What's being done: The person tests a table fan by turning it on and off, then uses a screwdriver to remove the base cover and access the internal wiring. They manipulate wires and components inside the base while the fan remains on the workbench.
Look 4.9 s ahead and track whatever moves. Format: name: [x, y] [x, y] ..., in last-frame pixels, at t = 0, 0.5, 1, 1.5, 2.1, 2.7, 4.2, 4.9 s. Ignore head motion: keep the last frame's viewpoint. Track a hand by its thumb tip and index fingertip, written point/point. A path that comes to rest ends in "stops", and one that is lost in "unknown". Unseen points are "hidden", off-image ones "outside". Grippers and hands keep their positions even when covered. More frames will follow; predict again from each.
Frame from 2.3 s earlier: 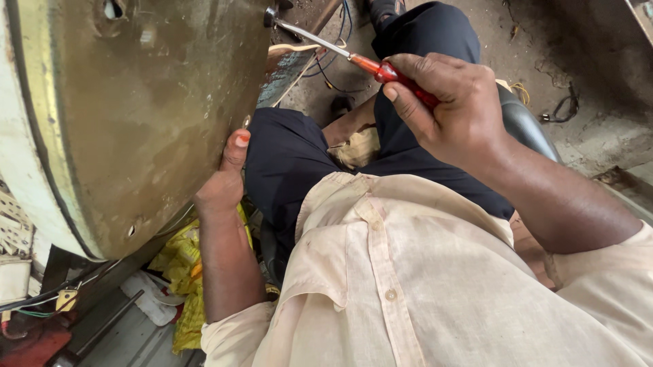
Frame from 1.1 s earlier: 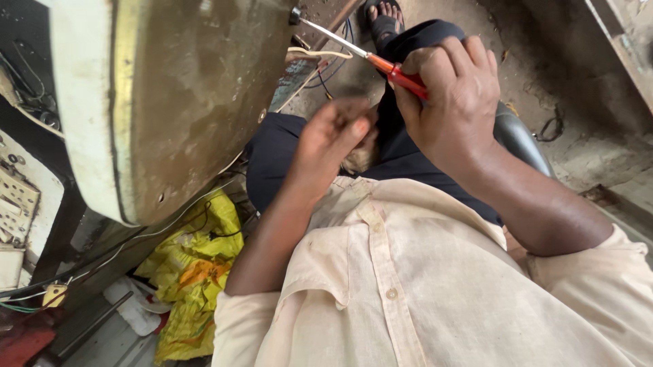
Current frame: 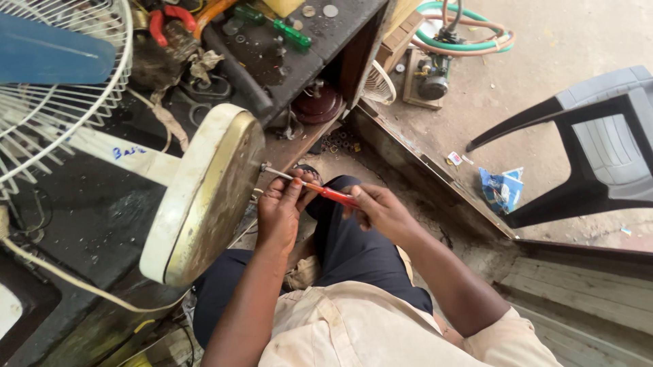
red-handled screwdriver: [316, 189] [316, 186] [311, 186] [309, 189] [319, 197] [325, 217] [303, 237] [303, 241]
brass-coloured fan base cover: [217, 199] [217, 199] [217, 199] [217, 199] [217, 199] [244, 216] [234, 211] [235, 214]
left hand: [297, 180]/[301, 175] [298, 176]/[300, 179] [295, 180]/[298, 174] [298, 182]/[298, 184] [305, 186]/[307, 191] [305, 200]/[306, 188] [301, 217]/[309, 216] [301, 218]/[309, 219]
right hand: [352, 190]/[340, 194] [337, 204]/[339, 188] [343, 194]/[333, 194] [333, 203]/[331, 194] [340, 211]/[340, 202] [275, 176]/[274, 156] [277, 177]/[282, 167] [275, 173]/[272, 171]

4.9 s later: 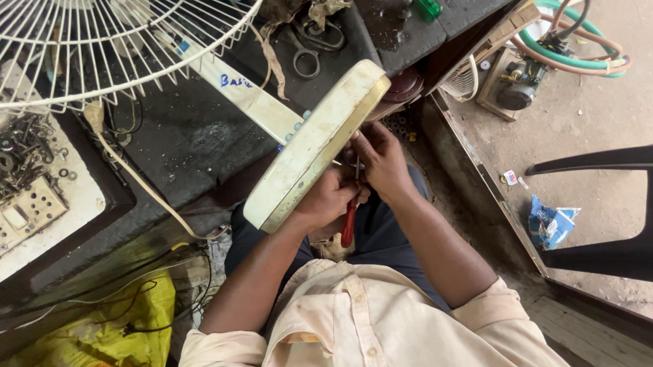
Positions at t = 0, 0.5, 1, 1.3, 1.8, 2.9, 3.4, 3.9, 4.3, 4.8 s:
red-handled screwdriver: [352, 206] [346, 229] [341, 236] [337, 239] [333, 245] hidden hidden [212, 301] [168, 171] [187, 145]
brass-coloured fan base cover: [326, 155] [354, 183] [352, 191] [357, 209] [352, 241] [570, 82] hidden hidden hidden hidden
left hand: [358, 184]/[365, 188] [350, 184]/[351, 174] [358, 190]/[359, 180] [361, 190]/[363, 180] [361, 215]/[366, 204] [344, 225]/[348, 221] [333, 261]/[339, 250] [204, 342]/[202, 334] [179, 210]/[188, 193] [173, 221]/[174, 194]
right hand: [354, 131]/[350, 128] [400, 134]/[385, 129] [429, 27]/[455, 0] [464, 175]/[428, 147] [425, 210]/[429, 165] [630, 135]/[639, 88] unknown

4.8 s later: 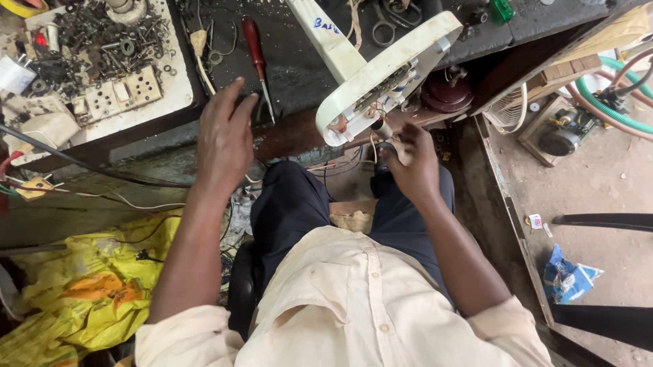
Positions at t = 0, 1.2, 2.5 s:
white cylindrical capacitor with wires: [383, 131] [392, 171] [397, 140]
left hand: [243, 120]/[252, 95] [393, 141]/[391, 139] [396, 143]/[397, 134]
right hand: [386, 153]/[408, 127] [394, 172]/[398, 156] [409, 128]/[411, 116]

